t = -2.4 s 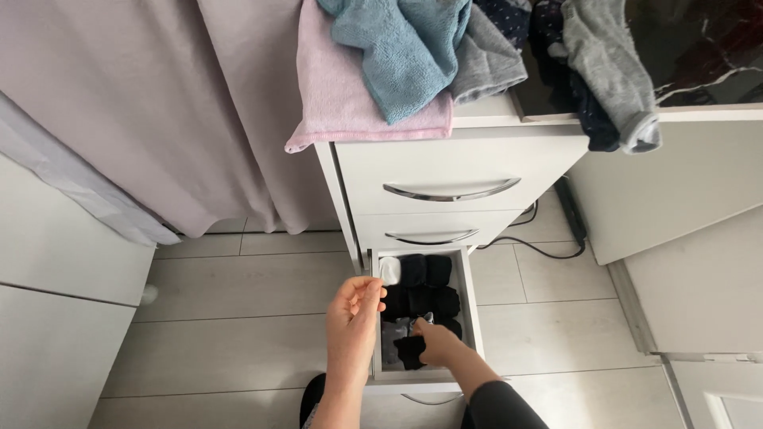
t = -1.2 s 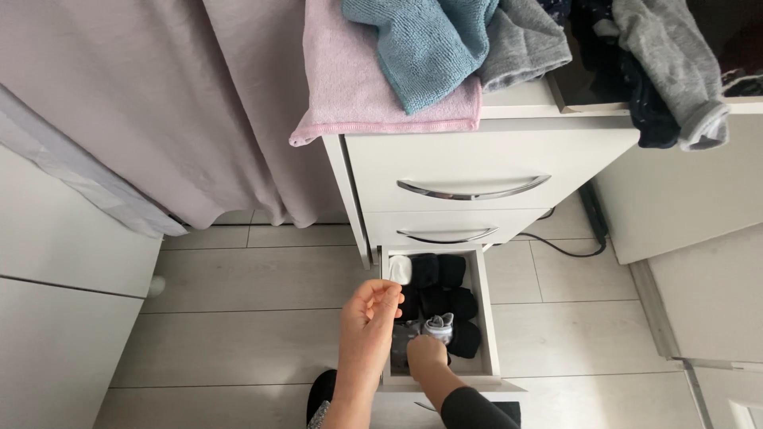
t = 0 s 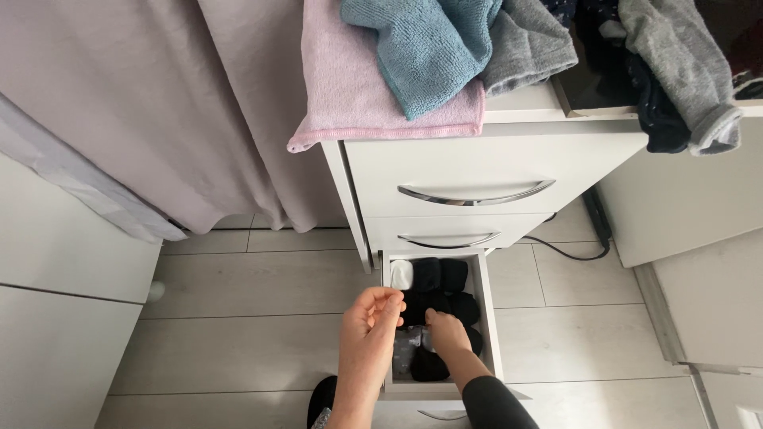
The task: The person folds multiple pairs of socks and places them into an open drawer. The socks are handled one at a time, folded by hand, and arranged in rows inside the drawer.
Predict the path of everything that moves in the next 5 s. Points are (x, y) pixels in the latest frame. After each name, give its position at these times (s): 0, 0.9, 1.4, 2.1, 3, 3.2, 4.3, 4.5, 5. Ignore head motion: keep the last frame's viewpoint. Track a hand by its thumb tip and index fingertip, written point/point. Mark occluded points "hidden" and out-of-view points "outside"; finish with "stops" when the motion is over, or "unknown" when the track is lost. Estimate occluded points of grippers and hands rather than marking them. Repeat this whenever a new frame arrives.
light gray ankle sock: (685, 69) (685, 69) (663, 19) outside outside (483, 305) (439, 301) (432, 309) (412, 307)
gray ankle sock: (528, 48) (528, 48) (528, 48) (528, 48) (762, 202) (482, 324) (438, 320) (431, 322) (412, 312)
left hand: (398, 297)/(406, 300) (395, 292)/(403, 297) (395, 291)/(403, 298) (395, 289)/(404, 294) (416, 300)/(424, 313) (418, 298)/(456, 345) (429, 299)/(435, 304) (425, 313)/(422, 309) (393, 291)/(401, 291)
right hand: (438, 328)/(431, 325) (490, 254)/(490, 261) (655, 92)/(680, 46) outside outside (514, 286)/(503, 271) (432, 307)/(440, 299) (439, 318)/(429, 299) (434, 332)/(418, 291)

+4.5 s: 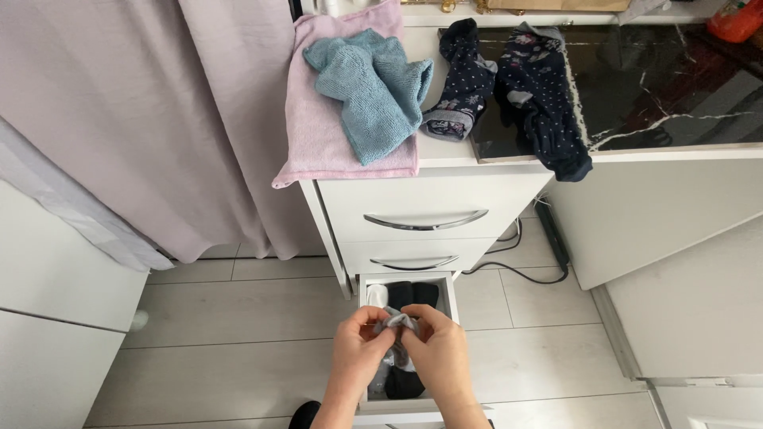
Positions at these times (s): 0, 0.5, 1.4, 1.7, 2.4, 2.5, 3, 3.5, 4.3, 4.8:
light gray ankle sock: (398, 324) (383, 324) (379, 339) (382, 354) (382, 331) (388, 340) (389, 345) (424, 332) (434, 385) (435, 384)
gray ankle sock: (398, 336) (383, 329) (378, 346) (382, 358) (382, 336) (388, 344) (389, 349) (424, 332) (434, 385) (435, 384)
left hand: (395, 330)/(392, 326) (368, 312)/(375, 311) (364, 311)/(371, 310) (372, 318)/(376, 322) (403, 325)/(392, 304) (401, 328)/(393, 312) (384, 312)/(390, 320) (357, 305)/(363, 302) (362, 306)/(366, 303) (364, 308)/(370, 304)
right hand: (408, 334)/(399, 317) (404, 347)/(390, 311) (404, 345)/(398, 335) (396, 345)/(390, 338) (403, 331)/(400, 324) (413, 322)/(411, 325) (410, 313)/(405, 299) (432, 347)/(428, 323) (445, 378)/(431, 379) (431, 386)/(436, 375)

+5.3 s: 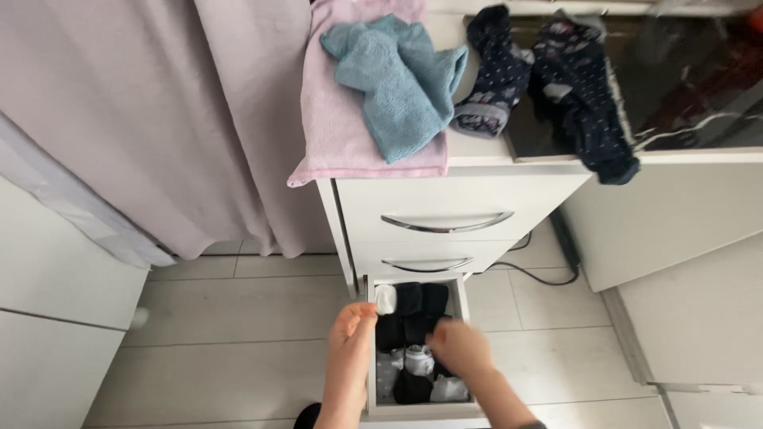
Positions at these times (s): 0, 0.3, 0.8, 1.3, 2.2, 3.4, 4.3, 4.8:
pair of navy dotted socks: (575, 89) (575, 89) (557, 67) (646, 63) (422, 343) (392, 375) (427, 348) (435, 328)
left hand: (373, 315)/(378, 312) (373, 320)/(380, 313) (373, 315)/(379, 311) (373, 323)/(381, 315) (410, 326)/(403, 348) (393, 336)/(389, 356) (388, 371)/(388, 368) (339, 325)/(343, 316)
right hand: (430, 341)/(438, 346) (528, 163)/(521, 156) (579, 85)/(597, 69) (730, 89)/(726, 106) (455, 352)/(447, 357) (423, 344)/(418, 323) (512, 311)/(504, 306) (559, 316)/(550, 313)

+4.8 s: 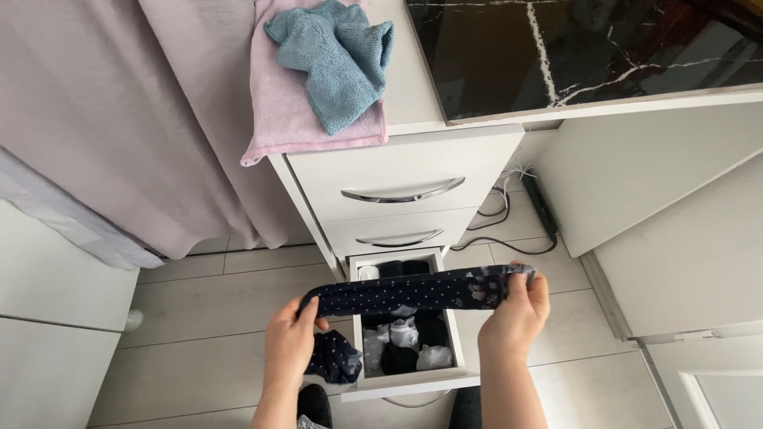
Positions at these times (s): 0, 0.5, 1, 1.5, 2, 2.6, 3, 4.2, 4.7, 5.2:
pair of navy dotted socks: (405, 294) (353, 320) (367, 321) (368, 298) (355, 310) (359, 328) (361, 308) (420, 297) (395, 329) (409, 309)
left hand: (315, 301)/(320, 294) (329, 300)/(336, 287) (350, 322)/(356, 291) (344, 296)/(349, 301) (349, 296)/(347, 308) (347, 310)/(354, 287) (356, 305)/(349, 317) (333, 324)/(339, 317) (381, 307)/(384, 296) (339, 307)/(352, 306)
right hand: (521, 272)/(512, 270) (432, 292)/(422, 277) (362, 313)/(370, 311) (379, 300)/(390, 281) (362, 319)/(357, 315) (372, 313)/(367, 313) (343, 320)/(354, 306) (472, 265)/(471, 264) (387, 317)/(372, 311) (425, 296)/(420, 268)

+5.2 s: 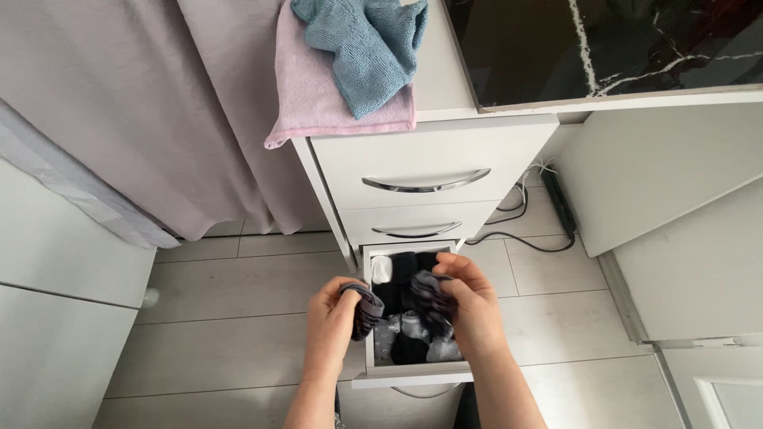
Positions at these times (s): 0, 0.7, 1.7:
pair of navy dotted socks: (427, 300) (392, 301) (380, 304)
left hand: (356, 295)/(369, 294) (376, 298)/(380, 288) (363, 284)/(368, 282)
right hand: (443, 288)/(439, 259) (397, 304)/(394, 287) (407, 319)/(393, 290)

